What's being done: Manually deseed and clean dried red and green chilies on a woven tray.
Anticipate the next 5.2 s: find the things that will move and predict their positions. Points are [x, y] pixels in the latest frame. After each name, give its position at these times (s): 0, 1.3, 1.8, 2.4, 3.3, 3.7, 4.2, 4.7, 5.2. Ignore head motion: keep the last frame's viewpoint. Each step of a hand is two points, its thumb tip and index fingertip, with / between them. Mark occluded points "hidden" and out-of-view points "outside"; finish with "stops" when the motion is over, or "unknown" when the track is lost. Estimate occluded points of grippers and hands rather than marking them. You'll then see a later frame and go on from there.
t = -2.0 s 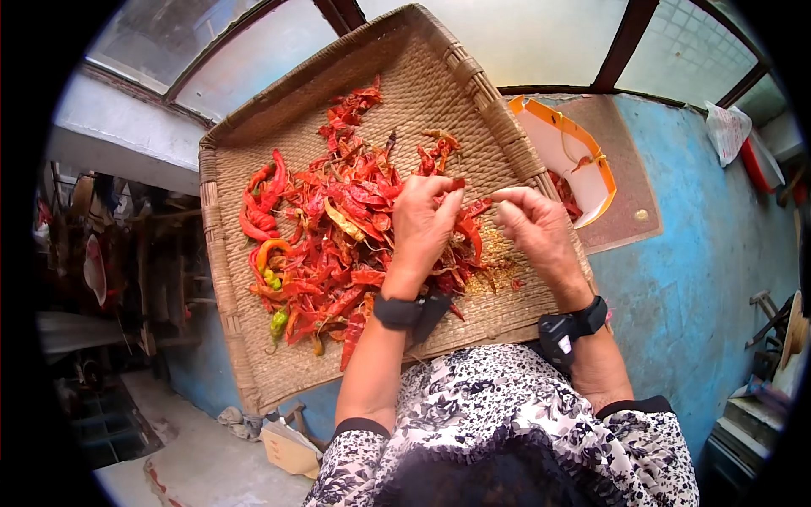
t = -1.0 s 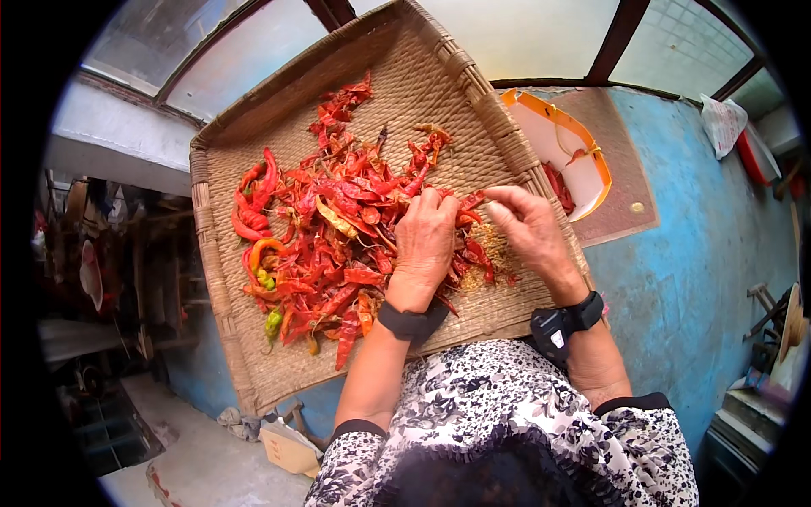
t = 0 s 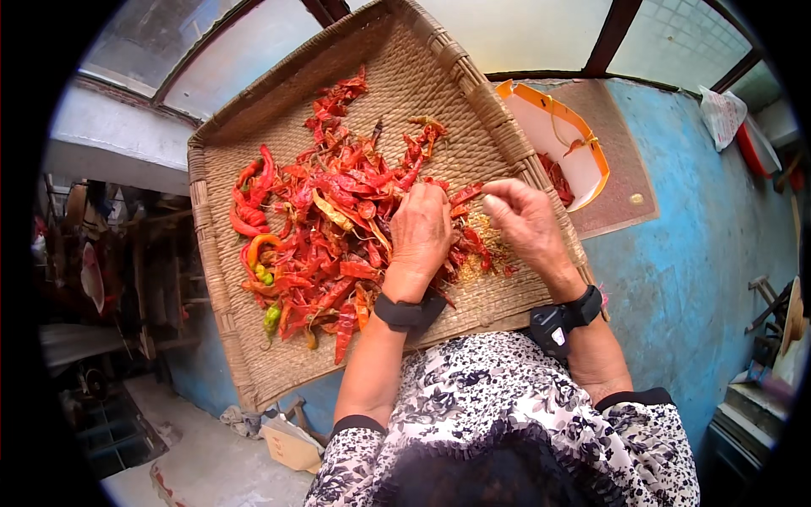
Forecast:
slim dried red chili: hidden hidden hidden hidden hidden [434, 229] [553, 140] hidden hidden
left hand: [446, 206]/[440, 202] [461, 230]/[464, 219] [433, 141]/[432, 113] [435, 228]/[437, 219] [403, 221]/[400, 205] [425, 237]/[424, 225] [441, 247]/[433, 232] [433, 223]/[428, 222] [461, 196]/[454, 193]
right hand: [486, 198]/[485, 191] [481, 204]/[482, 194] [569, 142]/[536, 140] [447, 239]/[445, 217] [467, 209]/[459, 203] [439, 223]/[437, 217] [574, 154]/[566, 139] [429, 255]/[426, 257] [529, 169]/[516, 168]

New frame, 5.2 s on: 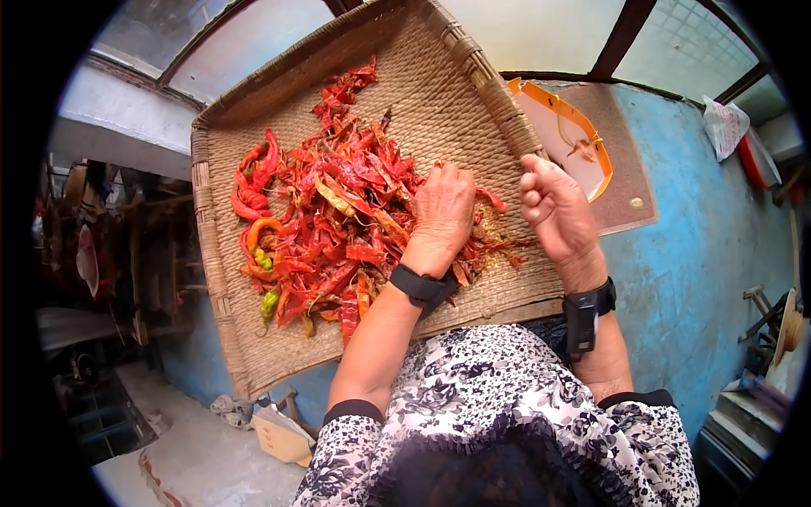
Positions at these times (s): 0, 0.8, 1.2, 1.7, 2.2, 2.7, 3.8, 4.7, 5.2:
tan dried chili: hidden [389, 303] [389, 303] [367, 287] [419, 240] [550, 150] hidden hidden hidden
orange dried chili: hidden [396, 233] [396, 233] [396, 233] [396, 233] hidden [445, 245] hidden hidden
pointed dried red chili: hidden hidden hidden hidden hidden hidden hidden [460, 220] [523, 155]
left hand: [468, 188]/[462, 184] [351, 204]/[334, 195] [357, 192]/[346, 186] [395, 321]/[400, 310] [412, 250]/[410, 246] [398, 233]/[397, 227] [443, 224]/[448, 215] [441, 223]/[439, 217] [488, 239]/[484, 225]
right hand: [539, 163]/[526, 162] [551, 152]/[528, 150] [442, 221]/[434, 222] [424, 253]/[421, 247] [422, 261]/[419, 244] [569, 147]/[560, 154] [457, 230]/[451, 231] [469, 220]/[467, 201] [583, 146]/[559, 143]

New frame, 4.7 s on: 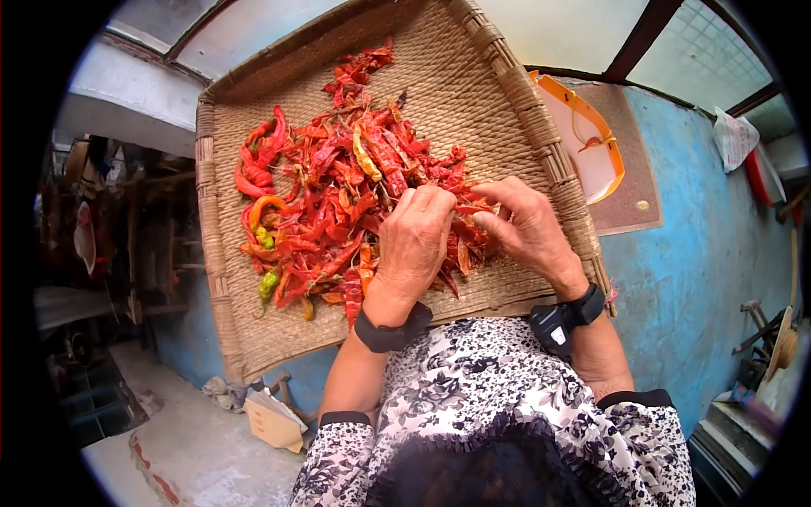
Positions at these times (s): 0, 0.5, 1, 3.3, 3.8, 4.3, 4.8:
pale yellow dried chili: [365, 155] [365, 155] [365, 155] [365, 155] [379, 148] [446, 183] [555, 145]
pointed dried red chili: [471, 208] [540, 146] [514, 168] hidden hidden hidden hidden
left hand: [451, 209]/[449, 204] [497, 230]/[494, 215] [472, 196]/[473, 196] [453, 213]/[451, 206] [394, 169]/[378, 153] [441, 204]/[439, 197] [424, 184]/[413, 162]
right hand: [480, 208]/[479, 189] [599, 142]/[576, 137] [471, 224]/[469, 215] [477, 214]/[475, 200] [590, 146]/[587, 129] [445, 229]/[442, 223] [532, 164]/[526, 161]

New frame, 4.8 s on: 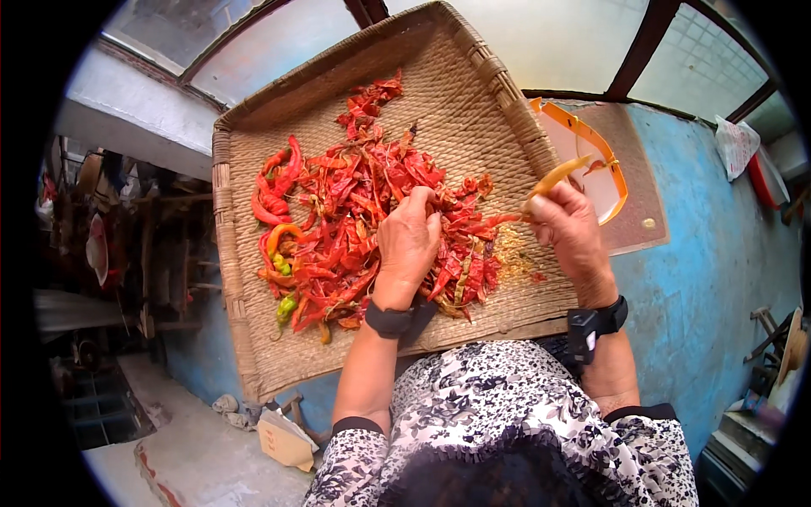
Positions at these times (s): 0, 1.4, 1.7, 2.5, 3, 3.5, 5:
wide dried red chili: hidden hidden hidden [453, 226] [564, 151] hidden hidden
left hand: [436, 213]/[426, 193] [476, 214]/[470, 195] [426, 176]/[409, 155] [446, 226]/[443, 214] [431, 226]/[428, 219] [446, 221]/[448, 212] [443, 236]/[430, 219]
right hand: [537, 194]/[532, 191] [513, 228]/[514, 225] [596, 163]/[564, 162] [452, 246]/[456, 233] [549, 178]/[541, 178] [456, 262]/[460, 270] [471, 239]/[465, 234]

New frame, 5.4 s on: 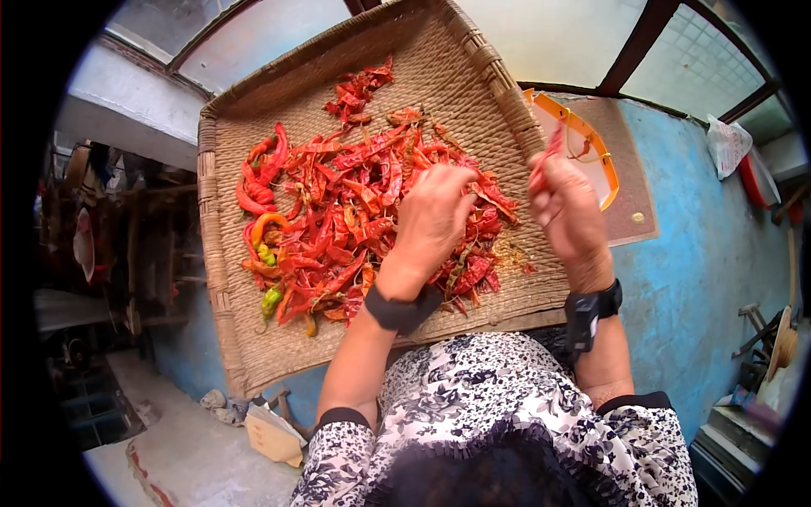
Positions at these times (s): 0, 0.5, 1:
wrinkled orange-red chili: hidden [428, 204] [394, 239]
left hand: [464, 193]/[471, 174] [441, 206]/[444, 193] [432, 235]/[426, 226]
right hand: [543, 166]/[525, 169] [500, 196]/[490, 190] [486, 205]/[484, 211]

